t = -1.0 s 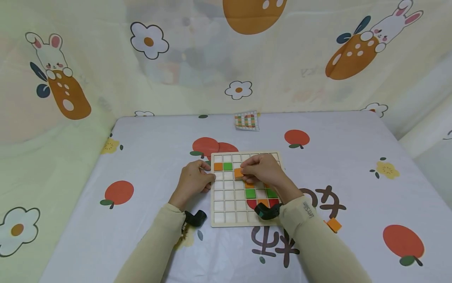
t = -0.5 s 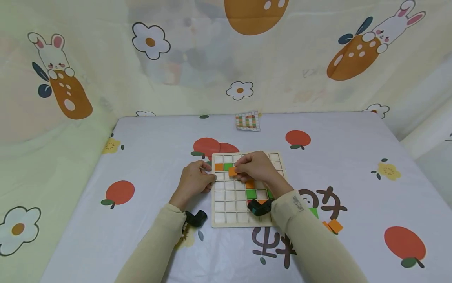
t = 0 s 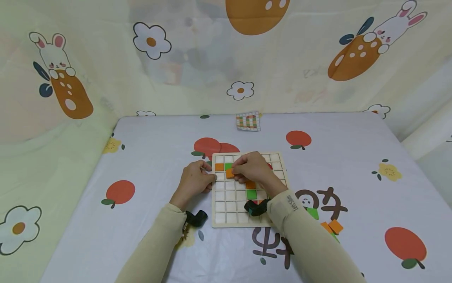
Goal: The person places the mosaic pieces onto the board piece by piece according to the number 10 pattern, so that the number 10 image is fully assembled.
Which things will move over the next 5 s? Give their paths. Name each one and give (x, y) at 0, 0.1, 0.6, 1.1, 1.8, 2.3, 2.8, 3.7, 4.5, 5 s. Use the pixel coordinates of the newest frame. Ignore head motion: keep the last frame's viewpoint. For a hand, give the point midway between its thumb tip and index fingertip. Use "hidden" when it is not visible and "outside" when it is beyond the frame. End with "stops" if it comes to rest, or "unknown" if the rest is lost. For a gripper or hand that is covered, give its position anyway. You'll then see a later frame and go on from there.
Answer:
green square tile: (314, 213) (314, 213) (314, 213) (314, 213) (314, 213) (314, 213) (311, 212) (301, 206) (259, 190) (241, 184)
right hand: (238, 169) (238, 169) (237, 170) (238, 170) (274, 172) (319, 204) (314, 211) (307, 201) (268, 185) (251, 180)

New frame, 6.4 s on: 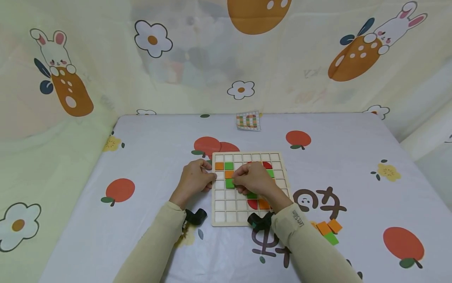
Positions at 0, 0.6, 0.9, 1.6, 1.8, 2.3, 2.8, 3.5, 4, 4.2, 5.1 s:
orange square tile: (314, 225) (314, 225) (314, 225) (311, 229) (311, 229) (295, 219) (255, 197) (235, 192) (231, 193) stops
right hand: (239, 179) (246, 179) (281, 191) (316, 226) (316, 227) (301, 214) (263, 191) (244, 187) (239, 188) stops

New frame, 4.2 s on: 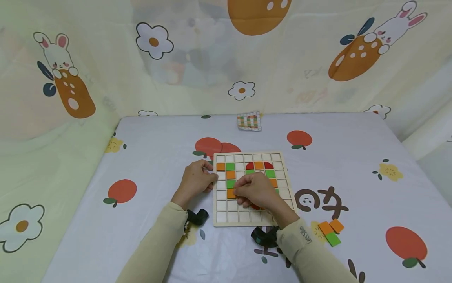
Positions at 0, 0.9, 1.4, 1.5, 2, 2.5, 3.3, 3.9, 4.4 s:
green square tile: (333, 239) (333, 239) (333, 239) (333, 239) (331, 236) (328, 238) (300, 227) (254, 208) (241, 201)
right hand: (240, 189) (240, 189) (283, 196) (299, 203) (333, 233) (328, 236) (308, 223) (264, 203) (249, 196)

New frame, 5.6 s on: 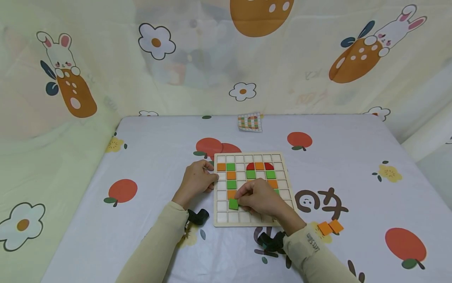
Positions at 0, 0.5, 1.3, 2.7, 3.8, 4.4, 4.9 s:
orange square tile: (336, 226) (336, 226) hidden (307, 218) (230, 203) (222, 205) (222, 205)
right hand: (244, 198) (246, 198) (293, 201) (311, 210) (239, 197) (231, 198) (231, 199)

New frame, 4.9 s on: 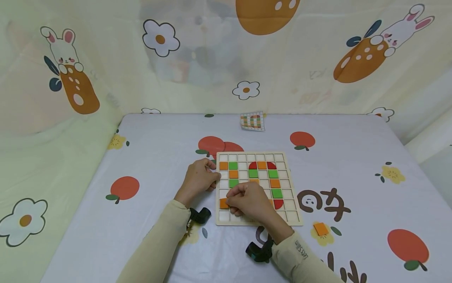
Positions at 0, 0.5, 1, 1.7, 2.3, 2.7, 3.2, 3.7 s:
orange square tile: (321, 230) (321, 230) (315, 226) (307, 221) (256, 202) (249, 202) stops
right hand: (233, 198) (251, 198) (319, 218) (311, 214) (264, 197) (257, 197) stops

